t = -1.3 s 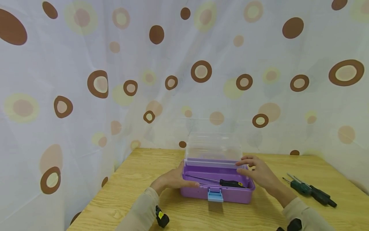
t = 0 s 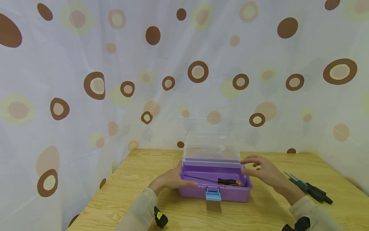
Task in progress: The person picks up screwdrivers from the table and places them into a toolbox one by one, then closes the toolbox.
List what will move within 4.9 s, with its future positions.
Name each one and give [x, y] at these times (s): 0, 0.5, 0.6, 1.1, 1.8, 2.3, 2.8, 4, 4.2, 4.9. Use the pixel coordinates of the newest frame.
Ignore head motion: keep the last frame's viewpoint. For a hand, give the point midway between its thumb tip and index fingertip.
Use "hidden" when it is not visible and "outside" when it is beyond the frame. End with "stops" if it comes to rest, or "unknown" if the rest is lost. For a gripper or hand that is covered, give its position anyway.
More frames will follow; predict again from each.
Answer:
stubby green-handled screwdriver: [295, 183] [295, 183] [295, 183] [295, 183] [295, 183] [295, 183] [295, 183] [295, 183] [295, 183] [289, 173]
right hand: [243, 165] [251, 162] [253, 161] [265, 162] [281, 165] [290, 168] [293, 174] [295, 182] [296, 180] [292, 170]

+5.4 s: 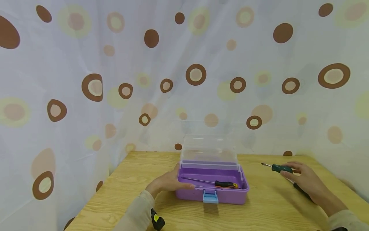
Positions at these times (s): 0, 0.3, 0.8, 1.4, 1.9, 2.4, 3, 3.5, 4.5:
stubby green-handled screwdriver: [278, 168] [272, 164] [259, 161] [244, 163] [236, 164] [229, 166] [226, 176] stops
right hand: [281, 166] [275, 162] [262, 159] [248, 160] [240, 161] [234, 163] [233, 163] [234, 163] [241, 163]

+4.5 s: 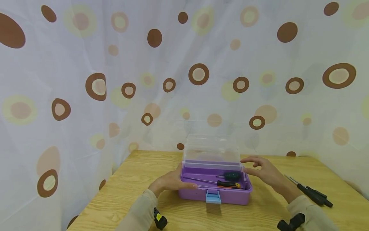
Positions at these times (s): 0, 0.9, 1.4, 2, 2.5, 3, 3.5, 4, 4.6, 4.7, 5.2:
slim black-handled screwdriver: [303, 189] [303, 189] [303, 189] [303, 189] [303, 189] [303, 189] [303, 189] [299, 186] [301, 181] [300, 181] [298, 176]
right hand: [244, 163] [265, 164] [279, 167] [294, 173] [301, 182] [305, 188] [307, 193] [306, 188] [310, 182] [310, 182] [307, 176]

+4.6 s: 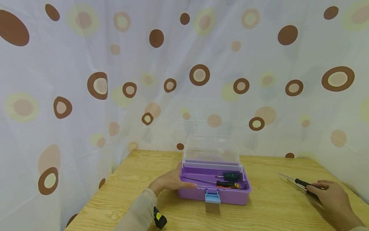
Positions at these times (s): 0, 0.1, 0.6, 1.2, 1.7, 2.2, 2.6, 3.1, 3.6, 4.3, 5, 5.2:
slim black-handled screwdriver: [299, 182] [299, 182] [297, 177] [290, 175] [286, 172] [278, 169] [271, 168] [265, 165] [254, 161] [240, 159] [232, 159] [229, 160]
right hand: [308, 183] [308, 183] [305, 177] [300, 175] [295, 173] [288, 170] [280, 169] [275, 165] [263, 161] [249, 157] [241, 157] [238, 157]

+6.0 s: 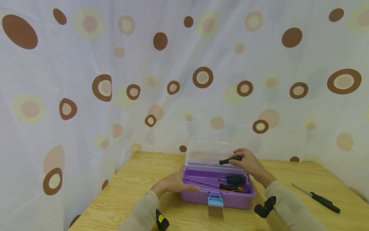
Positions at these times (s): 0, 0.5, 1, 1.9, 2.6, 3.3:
right hand: [231, 159] [233, 155] [240, 156] [251, 161] [263, 163] [288, 171]

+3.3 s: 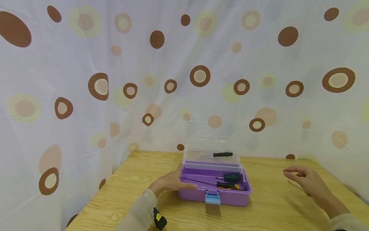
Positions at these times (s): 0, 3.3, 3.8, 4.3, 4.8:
slim black-handled screwdriver: hidden [313, 181] [311, 175] [304, 172] [298, 170]
right hand: [284, 169] [320, 180] [317, 173] unknown

